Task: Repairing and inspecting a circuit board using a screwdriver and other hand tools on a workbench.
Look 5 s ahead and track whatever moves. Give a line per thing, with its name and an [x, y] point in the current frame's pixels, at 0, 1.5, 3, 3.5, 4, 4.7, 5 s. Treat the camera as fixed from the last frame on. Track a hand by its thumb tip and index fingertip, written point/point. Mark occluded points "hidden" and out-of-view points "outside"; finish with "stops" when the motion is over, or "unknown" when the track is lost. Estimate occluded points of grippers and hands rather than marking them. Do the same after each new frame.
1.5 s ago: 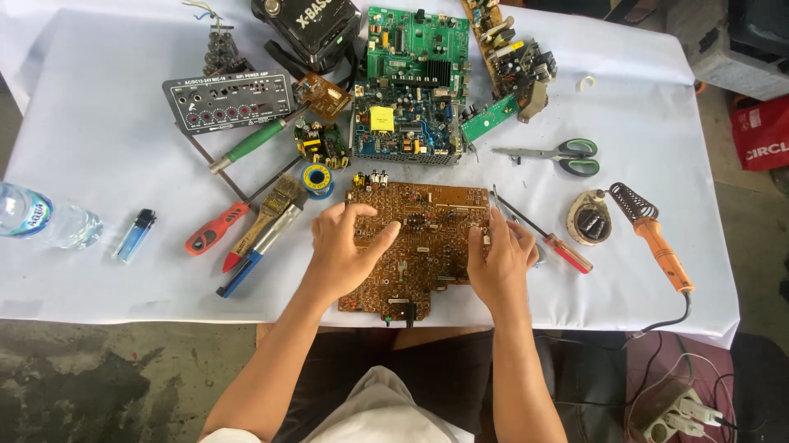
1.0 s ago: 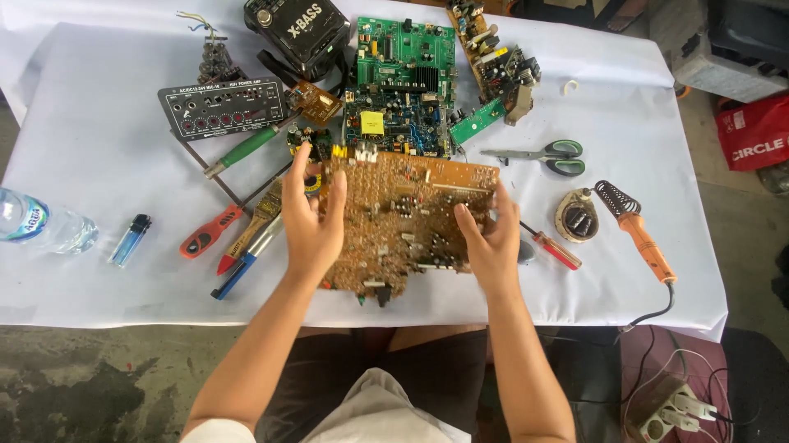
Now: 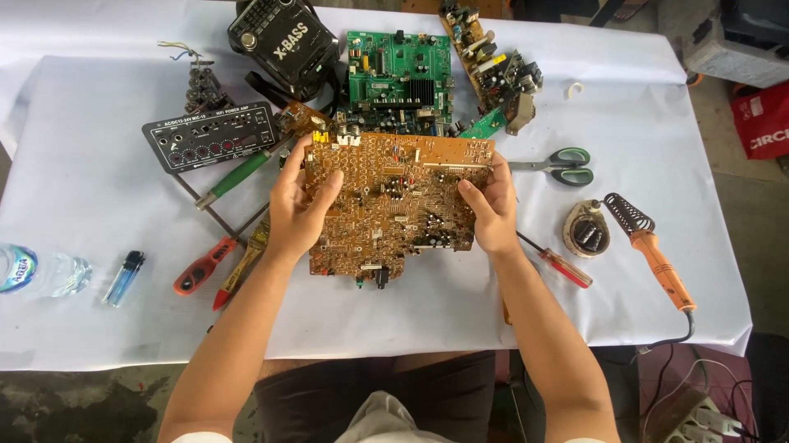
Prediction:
left hand: [338, 183]/[315, 148] [356, 199]/[319, 147] stops
right hand: [460, 180]/[474, 143] [472, 182]/[488, 146] [471, 185]/[486, 152] [472, 185]/[487, 152] [476, 185]/[489, 151] [458, 194]/[485, 151] [459, 192]/[486, 151]

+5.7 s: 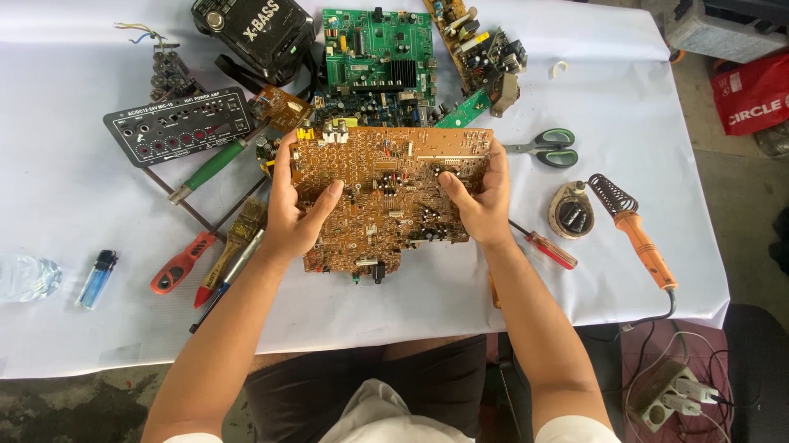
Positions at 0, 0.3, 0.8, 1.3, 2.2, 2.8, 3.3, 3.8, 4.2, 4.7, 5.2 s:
left hand: [337, 189]/[297, 134] [339, 188]/[296, 132] [338, 189]/[297, 134] [340, 189]/[299, 133] [355, 194]/[281, 127] [363, 193]/[277, 134] [370, 189]/[273, 134] [360, 195]/[273, 132] [342, 185]/[280, 125] [355, 203]/[275, 126] [351, 227]/[293, 140]
right hand: [442, 175]/[472, 134] [439, 176]/[472, 135] [438, 176]/[472, 137] [449, 169]/[471, 137] [404, 194]/[494, 114] [407, 198]/[492, 119] [420, 195]/[492, 126] [430, 199]/[494, 122] [424, 198]/[495, 120] [407, 218]/[492, 126] [401, 217]/[504, 120]

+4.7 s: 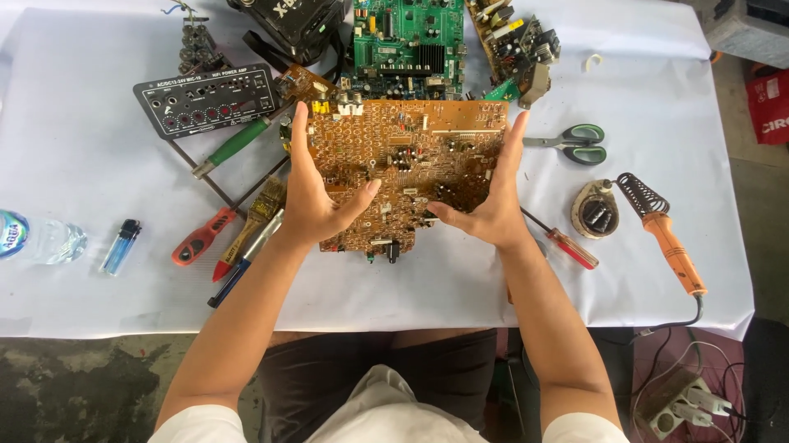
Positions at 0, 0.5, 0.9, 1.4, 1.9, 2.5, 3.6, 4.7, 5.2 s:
left hand: [379, 188]/[304, 106] [373, 213]/[321, 121] [393, 208]/[328, 119] [375, 191]/[325, 120] [377, 186]/[318, 113] [381, 189]/[321, 109] [374, 185]/[313, 110] [359, 170]/[300, 105] [359, 169]/[300, 105]
right hand: [429, 207]/[524, 117] [422, 206]/[538, 112] [433, 203]/[536, 120] [435, 194]/[535, 114] [439, 196]/[534, 117] [428, 202]/[521, 113] [418, 219]/[511, 118] [441, 201]/[519, 115] [450, 198]/[518, 113]

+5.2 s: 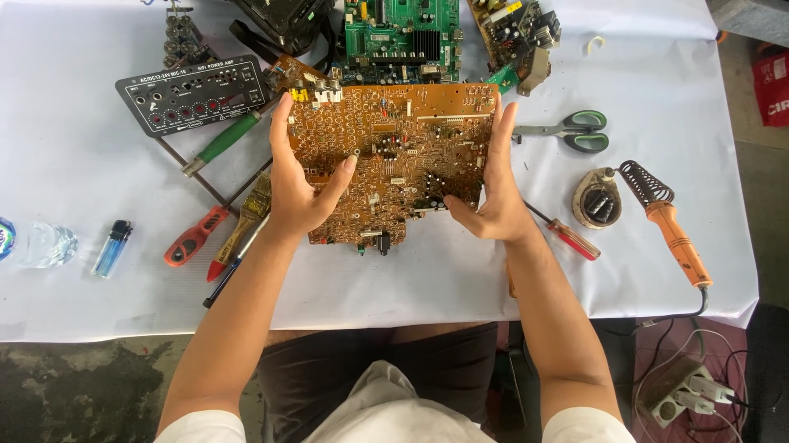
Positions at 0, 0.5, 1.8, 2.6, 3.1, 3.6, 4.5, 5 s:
right hand: [446, 190]/[515, 100] [452, 189]/[515, 100] [453, 190]/[514, 99] [456, 194]/[506, 104] [467, 174]/[516, 99] [462, 170]/[513, 101] [464, 183]/[517, 105] [470, 181]/[511, 107]

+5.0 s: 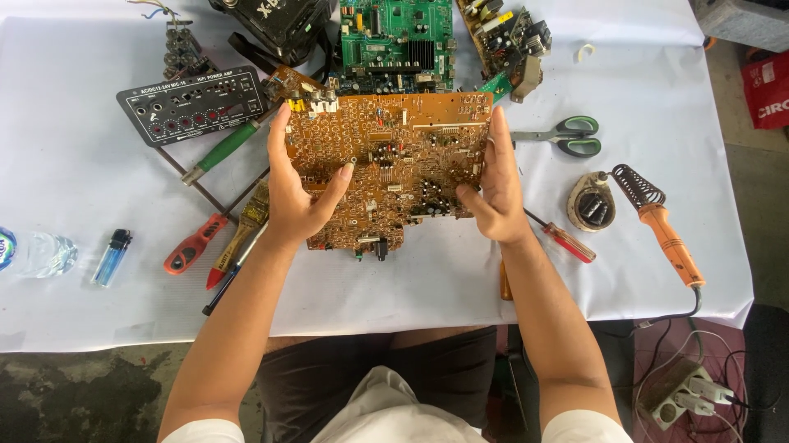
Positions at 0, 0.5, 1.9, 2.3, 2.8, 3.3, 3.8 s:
right hand: [466, 185]/[504, 113] [475, 165]/[510, 115] [474, 170]/[515, 118] [472, 164]/[511, 113] [469, 161]/[465, 151] [468, 159]/[468, 155] [456, 164]/[457, 151]

